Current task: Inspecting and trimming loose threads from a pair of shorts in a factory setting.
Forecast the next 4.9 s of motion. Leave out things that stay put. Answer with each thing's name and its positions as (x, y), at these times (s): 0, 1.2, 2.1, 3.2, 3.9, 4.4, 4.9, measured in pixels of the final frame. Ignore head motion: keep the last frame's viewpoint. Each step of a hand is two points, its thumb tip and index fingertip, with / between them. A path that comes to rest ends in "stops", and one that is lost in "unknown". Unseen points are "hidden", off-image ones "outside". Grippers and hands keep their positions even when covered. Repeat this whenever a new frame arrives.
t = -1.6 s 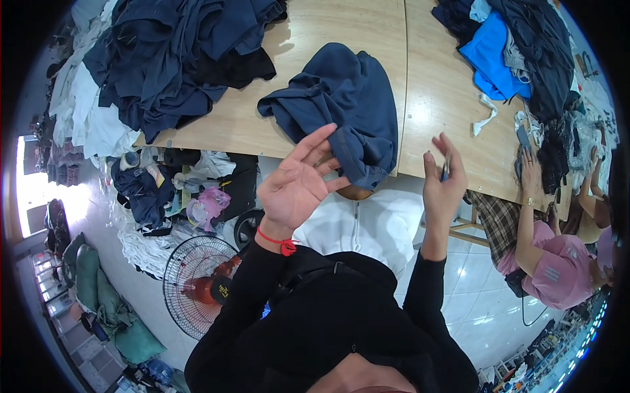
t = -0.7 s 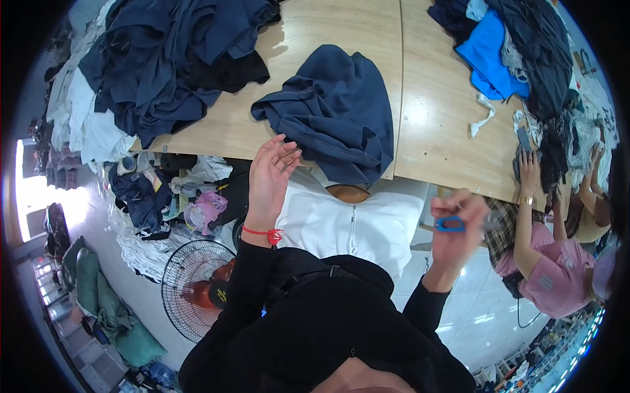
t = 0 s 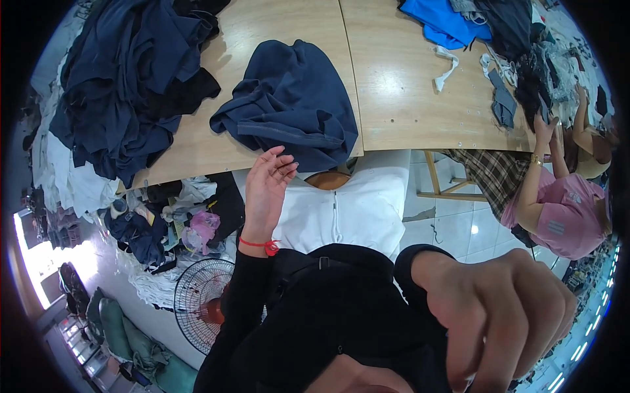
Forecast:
navy blue shorts: (290, 103) (287, 94) (269, 94) (275, 92) (272, 92) (250, 106) (297, 123)
blue thread snips: hidden (393, 141) (357, 171) (353, 173) (351, 177) (374, 180) (333, 138)
left hand: (270, 159)/(280, 149) (319, 128)/(317, 129) (297, 169)/(290, 164) (324, 177)/(309, 148) (316, 172)/(307, 156) (296, 202)/(273, 188) (267, 226)/(257, 226)
right hand: (573, 318)/(525, 361) (382, 134)/(369, 148) (321, 165)/(318, 154) (337, 170)/(338, 165) (339, 182)/(341, 179) (346, 182)/(345, 147) (303, 158)/(301, 148)

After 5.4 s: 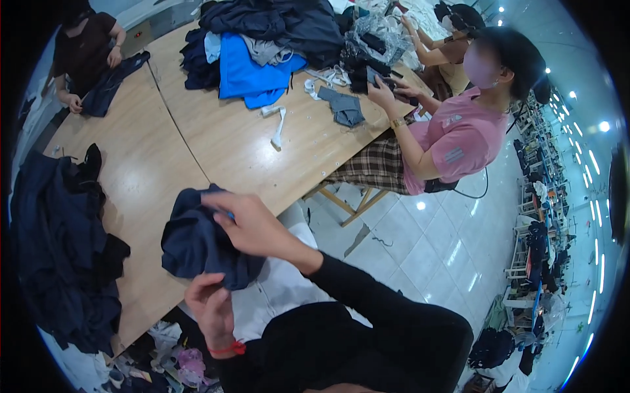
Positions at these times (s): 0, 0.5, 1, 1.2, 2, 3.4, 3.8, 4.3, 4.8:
navy blue shorts: (205, 241) (198, 233) (191, 240) (157, 244) (165, 244) (166, 247) (167, 247) stops
blue thread snips: (225, 213) (223, 249) (212, 229) (234, 209) (232, 271) (236, 273) (231, 270) (238, 255) (257, 224)
left hand: (223, 293)/(214, 278) (161, 295)/(151, 281) (136, 265)/(130, 255) (108, 272)/(97, 260) (195, 278)/(177, 263) (206, 284)/(183, 275) (206, 284)/(185, 272) (203, 279)/(184, 264) (178, 279)/(162, 265)
right hand: (217, 216)/(205, 198) (216, 256)/(204, 248) (214, 228)/(202, 221) (202, 205)/(194, 197) (224, 284)/(223, 263) (221, 287)/(228, 268) (220, 282)/(230, 268) (217, 271)/(207, 245) (237, 233)/(233, 228)

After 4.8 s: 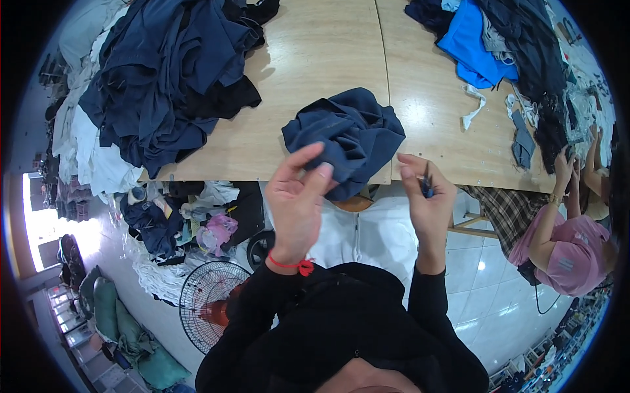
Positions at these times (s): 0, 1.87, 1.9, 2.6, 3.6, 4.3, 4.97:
navy blue shorts: (345, 136) (324, 129) (325, 128) (383, 154) (386, 144) (375, 139) (369, 157)
blue thread snips: (426, 182) (431, 159) (432, 159) (444, 154) (482, 120) (427, 163) (395, 117)
left hand: (324, 169)/(315, 143) (316, 158)/(279, 119) (336, 171)/(309, 123) (307, 128)/(302, 105) (327, 156)/(316, 123) (335, 116)/(331, 109) (313, 146)/(304, 145)
right hand: (403, 173)/(403, 167) (421, 152)/(412, 157) (422, 152)/(412, 157) (428, 172)/(421, 165) (473, 107)/(477, 104) (413, 159)/(411, 157) (384, 117)/(394, 114)

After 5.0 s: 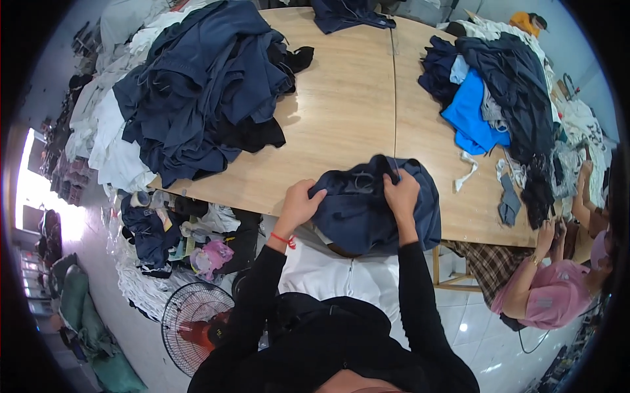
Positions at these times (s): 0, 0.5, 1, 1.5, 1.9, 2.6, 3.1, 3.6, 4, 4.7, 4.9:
navy blue shorts: (369, 206) (366, 193) (396, 116) (352, 153) (366, 173) (353, 224) (358, 213) stops
blue thread snips: (396, 173) hidden hidden hidden (433, 219) (465, 229) (451, 227) (456, 228) (456, 227) (446, 237) (459, 231)
left hand: (322, 190)/(313, 188) (284, 113)/(280, 103) (290, 136)/(282, 124) (307, 208)/(305, 191) (304, 190)/(314, 191) (253, 196)/(271, 193) (266, 182)/(280, 186) (254, 183)/(303, 185) (255, 185)/(306, 183) (338, 237)/(353, 220) (302, 195)/(301, 179)
right hand: (387, 172)/(395, 171) (487, 168)/(496, 159) (503, 198)/(494, 181) (397, 225)/(408, 213) (428, 217)/(429, 221) (455, 233)/(452, 236) (441, 225)/(441, 227) (451, 224)/(450, 224) (451, 225)/(449, 228) (430, 235)/(435, 237) (436, 218)/(444, 220)

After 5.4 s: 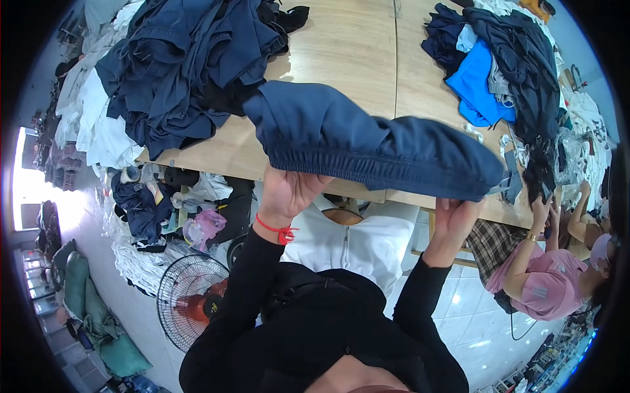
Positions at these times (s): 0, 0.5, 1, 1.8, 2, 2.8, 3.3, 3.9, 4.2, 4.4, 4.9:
navy blue shorts: (374, 142) (346, 154) (347, 148) (370, 165) (326, 69) (138, 42) hidden hidden hidden hidden hidden
blue thread snips: (500, 187) (431, 213) (433, 190) (474, 193) (476, 213) (457, 205) (444, 176) (442, 169) stops
left hand: (266, 144)/(307, 129) (297, 182)/(278, 151) (305, 162)/(305, 156) (403, 143)/(410, 127) outside (169, 45)/(173, 42) (144, 184)/(94, 148) outside outside (108, 352)/(104, 325) (362, 108)/(347, 94)
right hand: (473, 183)/(468, 169) (410, 209)/(419, 197) (421, 185)/(423, 178) (460, 178)/(464, 162) (468, 200)/(468, 189) (448, 196)/(445, 190) (438, 169)/(431, 167) (438, 159)/(431, 157) stops

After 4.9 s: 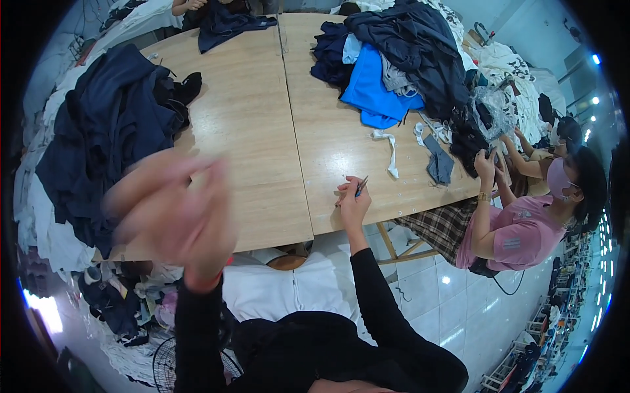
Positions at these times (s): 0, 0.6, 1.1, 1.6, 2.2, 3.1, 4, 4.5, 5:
blue thread snips: (361, 187) (374, 138) (388, 64) (398, 63) (318, 213) (397, 239) (307, 253) (334, 258) (340, 250)
navy blue shorts with gray drawstring: hidden (385, 33) (372, 31) (379, 32) (312, 153) (287, 191) (253, 193) (263, 206) (258, 210)
left hand: (222, 189)/(201, 185) (288, 191)/(279, 167) (286, 194)/(276, 170) (289, 191)/(280, 167) (286, 200)/(272, 165) (243, 168)/(236, 157) (248, 242)/(246, 230) (263, 224)/(266, 221) (261, 237)/(255, 237)
right hand: (353, 179)/(346, 179) (367, 132)/(368, 137) (385, 62)/(385, 60) (398, 69)/(398, 65) (308, 207)/(302, 212) (386, 229)/(382, 227) (311, 250)/(300, 240) (327, 251)/(324, 244) (323, 248)/(324, 248)

